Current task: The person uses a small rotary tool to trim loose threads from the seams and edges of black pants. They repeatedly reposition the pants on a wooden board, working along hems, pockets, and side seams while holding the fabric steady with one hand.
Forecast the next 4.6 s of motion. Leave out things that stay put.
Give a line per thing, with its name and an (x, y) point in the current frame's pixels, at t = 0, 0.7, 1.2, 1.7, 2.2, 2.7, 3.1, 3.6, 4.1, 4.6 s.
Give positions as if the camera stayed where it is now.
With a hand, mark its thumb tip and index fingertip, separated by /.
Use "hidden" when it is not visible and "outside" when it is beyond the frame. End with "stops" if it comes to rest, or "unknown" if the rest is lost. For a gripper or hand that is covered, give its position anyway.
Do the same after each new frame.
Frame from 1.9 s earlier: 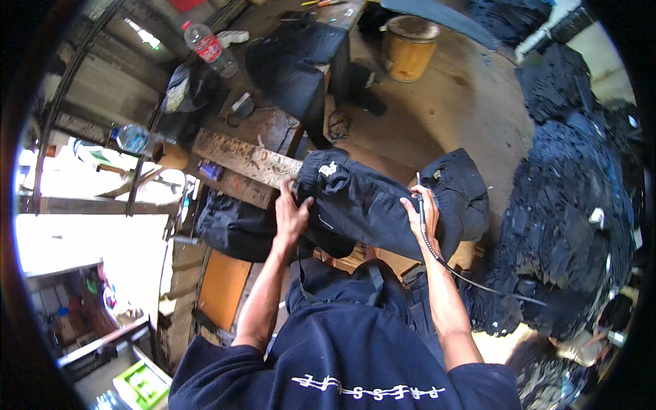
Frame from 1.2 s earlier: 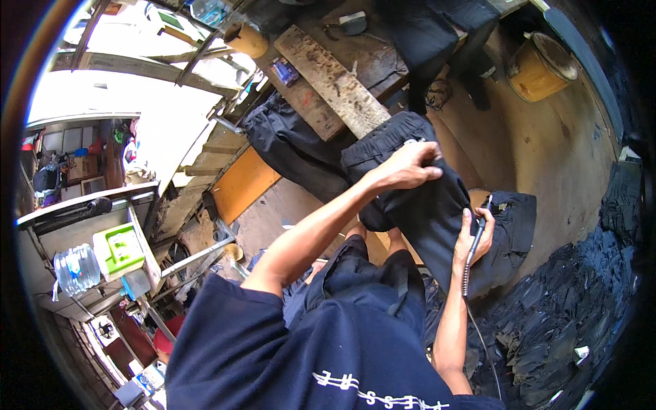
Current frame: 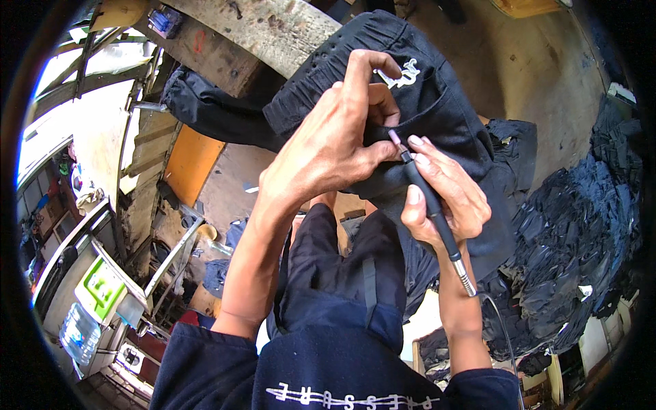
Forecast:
black pants with white logo: (415, 128) (421, 129) (431, 128) (436, 129) (435, 128) (417, 140) (418, 137) stops
corded rotary tool with pink tip: (430, 205) (434, 205) (441, 203) (444, 202) (450, 198) (451, 193) (455, 189) (458, 184) (462, 181) (458, 190)
left hand: (389, 149)/(392, 74) (397, 146)/(380, 65) (394, 146)/(372, 67) (403, 147)/(369, 67) (401, 146)/(373, 65) (401, 150)/(375, 69) (404, 148)/(378, 72) (405, 152)/(387, 79) (404, 155)/(395, 81) (400, 143)/(393, 81)
right hand: (414, 181)/(422, 152) (419, 180)/(429, 153) (428, 180)/(438, 152) (433, 177)/(443, 150) (439, 172)/(451, 146) (441, 169)/(453, 141) (444, 166)/(457, 138) (449, 163)/(460, 136) (453, 158)/(463, 133) (445, 164)/(457, 136)

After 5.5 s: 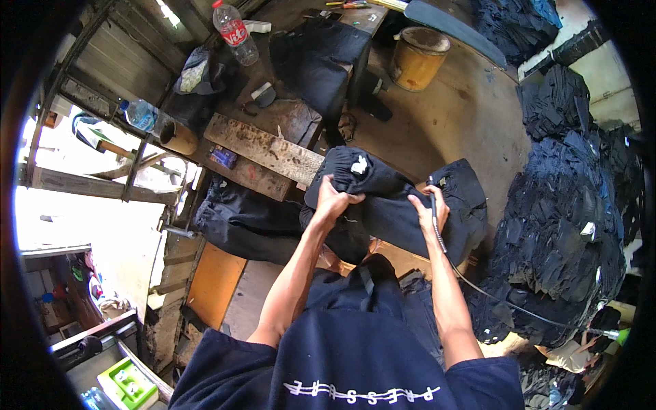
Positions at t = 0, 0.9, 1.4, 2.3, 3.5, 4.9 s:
black pants with white logo: (377, 197) (355, 198) (350, 199) (354, 197) (362, 206) (340, 188)
corded rotary tool with pink tip: (435, 215) (392, 200) (390, 197) (398, 202) (443, 202) (429, 197)
left hand: (361, 197)/(334, 176) (350, 162)/(324, 149) (349, 159)/(323, 151) (348, 158)/(319, 149) (372, 233)/(362, 236) (371, 222)/(352, 222)
right hand: (412, 196)/(427, 190) (378, 192)/(374, 181) (378, 192)/(372, 182) (386, 196)/(381, 186) (418, 193)/(423, 188) (406, 188)/(410, 178)

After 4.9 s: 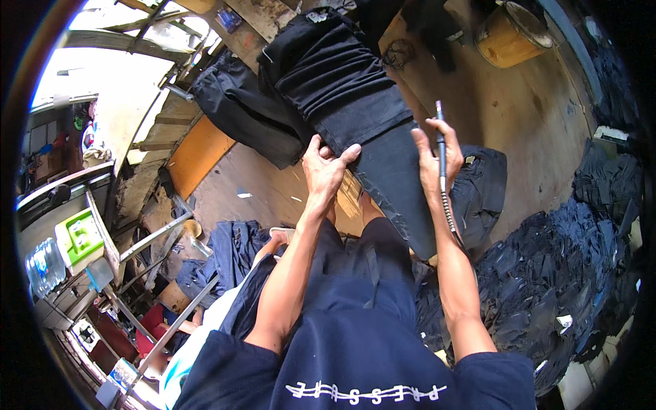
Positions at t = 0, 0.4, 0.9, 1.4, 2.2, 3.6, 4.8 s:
black pants with white logo: (338, 90) (334, 98) (345, 108) (345, 110) (346, 112) (345, 110) (346, 116)
corded rotary tool with pink tip: (443, 159) (398, 178) (377, 187) (378, 185) (383, 182) (398, 175) (399, 182)
left hand: (355, 148)/(335, 137) (351, 153)/(335, 155) (349, 158)/(339, 150) (348, 157)/(338, 149) (348, 158)/(341, 143) (344, 156)/(337, 147) (351, 157)/(338, 135)
right hand: (420, 130)/(432, 122) (385, 162)/(388, 147) (368, 176)/(366, 162) (369, 177)/(367, 162) (378, 173)/(376, 155) (393, 167)/(393, 149) (394, 174)/(392, 156)

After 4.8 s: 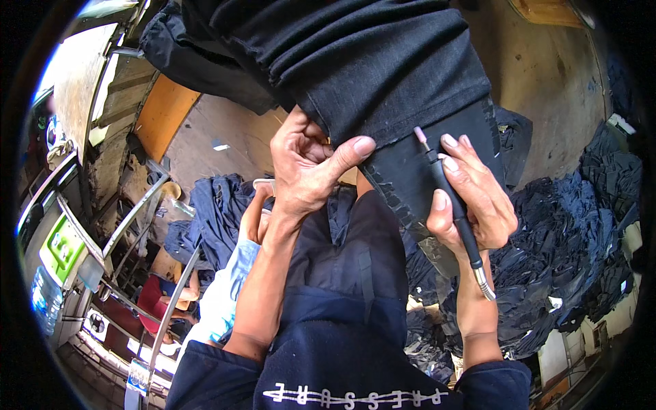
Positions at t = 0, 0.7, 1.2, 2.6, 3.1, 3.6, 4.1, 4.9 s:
black pants with white logo: (359, 61) (359, 51) (357, 50) (355, 46) (354, 45) (354, 46) (355, 50) (357, 52)
corded rotary tool with pink tip: (455, 207) (461, 189) (475, 184) (484, 184) (492, 176) (499, 167) (490, 177) (464, 189)
left hand: (368, 143)/(341, 93) (366, 132)/(339, 91) (365, 131)/(340, 91) (353, 139)/(338, 135) (351, 138)/(339, 129) (351, 139)/(342, 127) (351, 137)/(337, 137) (356, 139)/(338, 143)
right hand: (446, 186)/(448, 154) (455, 166)/(461, 136) (462, 162)/(473, 133) (471, 156)/(477, 127) (479, 149)/(489, 122) (485, 145)/(499, 120) (477, 154)/(486, 126) (452, 169)/(453, 139)

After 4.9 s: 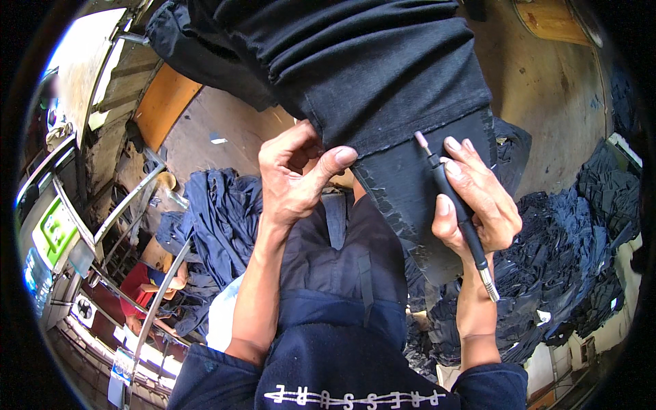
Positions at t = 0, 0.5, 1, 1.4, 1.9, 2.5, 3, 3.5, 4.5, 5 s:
black pants with white logo: (359, 61) (361, 65) (333, 8) (333, 8) (334, 6) (381, 90) (397, 101) (445, 175) (431, 166) (381, 66)
corded rotary tool with pink tip: (457, 210) (446, 213) (516, 198) (496, 159) (485, 150) (512, 241) (501, 270) (498, 301) (474, 253) (411, 141)
left hand: (352, 152)/(333, 153) (351, 149)/(339, 140) (316, 148)/(276, 107) outside outside (410, 243)/(386, 235) (258, 6)/outside (336, 124)/(335, 100) (413, 137)/(369, 91) unknown
right hand: (448, 189)/(451, 159) (432, 191)/(434, 166) (519, 139)/(519, 126) (481, 114)/(496, 112) (475, 99)/(496, 95) (494, 215)/(509, 210) (494, 247)/(505, 250) (509, 280)/(510, 285) (451, 230)/(483, 226) (374, 102)/(419, 86)

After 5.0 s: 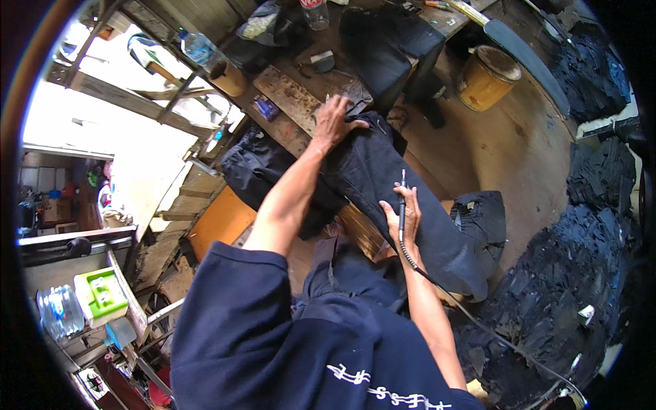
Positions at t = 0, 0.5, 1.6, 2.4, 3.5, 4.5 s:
black pants with white logo: (384, 190) (380, 184) (371, 167) (374, 166) (372, 163) (367, 169)
corded rotary tool with pink tip: (402, 213) (423, 193) (373, 185) (373, 180) (375, 175) (377, 172)
left hand: (366, 122)/(350, 104) (359, 177)/(346, 163) (351, 178)/(334, 154) stops
right hand: (385, 204)/(398, 192) (412, 177)/(416, 168) (360, 181)/(359, 170) (365, 177)/(363, 164) (367, 172)/(367, 160) (368, 171)/(371, 157)

